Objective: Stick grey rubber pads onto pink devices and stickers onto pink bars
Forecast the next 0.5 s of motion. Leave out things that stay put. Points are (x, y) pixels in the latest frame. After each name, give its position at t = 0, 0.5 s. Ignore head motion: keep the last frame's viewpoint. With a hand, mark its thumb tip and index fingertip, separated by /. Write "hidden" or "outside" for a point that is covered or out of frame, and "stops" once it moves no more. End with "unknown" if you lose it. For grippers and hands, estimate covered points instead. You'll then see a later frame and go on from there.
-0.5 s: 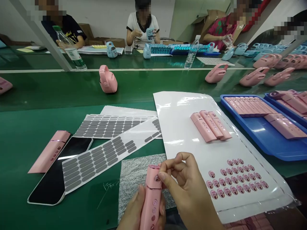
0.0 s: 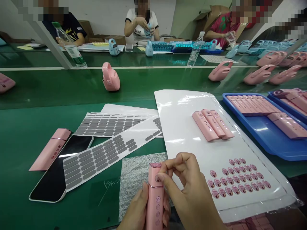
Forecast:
left hand: (145, 177)/(170, 204) (145, 176)/(163, 210)

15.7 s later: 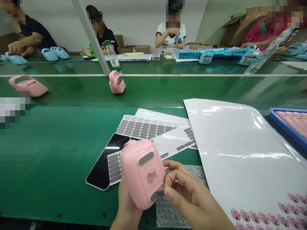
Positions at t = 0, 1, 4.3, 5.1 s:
pink speaker with handle: (142, 174) (144, 177) (190, 77) (190, 77)
pink speaker with handle: (117, 83) (117, 83) (180, 154) (177, 165)
grey oblong rubber pad: hidden hidden (198, 141) (188, 158)
left hand: (140, 164)/(137, 171) (140, 168)/(139, 169) (167, 150)/(163, 154) (165, 150)/(164, 158)
right hand: (162, 188)/(166, 196) (164, 192)/(168, 197) (201, 137)/(203, 127) (198, 149)/(202, 132)

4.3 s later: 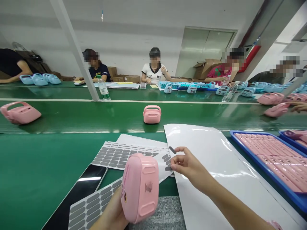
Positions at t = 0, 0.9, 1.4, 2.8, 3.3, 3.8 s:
pink speaker with handle: (140, 188) (142, 200) (143, 201) (132, 192) (130, 189) hidden
grey oblong rubber pad: (169, 168) (152, 190) (152, 189) (136, 173) (135, 171) hidden
grey oblong rubber pad: (172, 150) (165, 158) (166, 159) (162, 199) (148, 217) (140, 219)
left hand: (141, 181)/(138, 186) (141, 180)/(140, 191) (139, 177)/(143, 186) (136, 184)/(132, 191) (135, 182)/(136, 185) unknown
right hand: (171, 164)/(173, 154) (159, 180)/(166, 161) (158, 179)/(165, 163) (162, 192)/(159, 195) (153, 208)/(155, 213) (146, 208)/(149, 215)

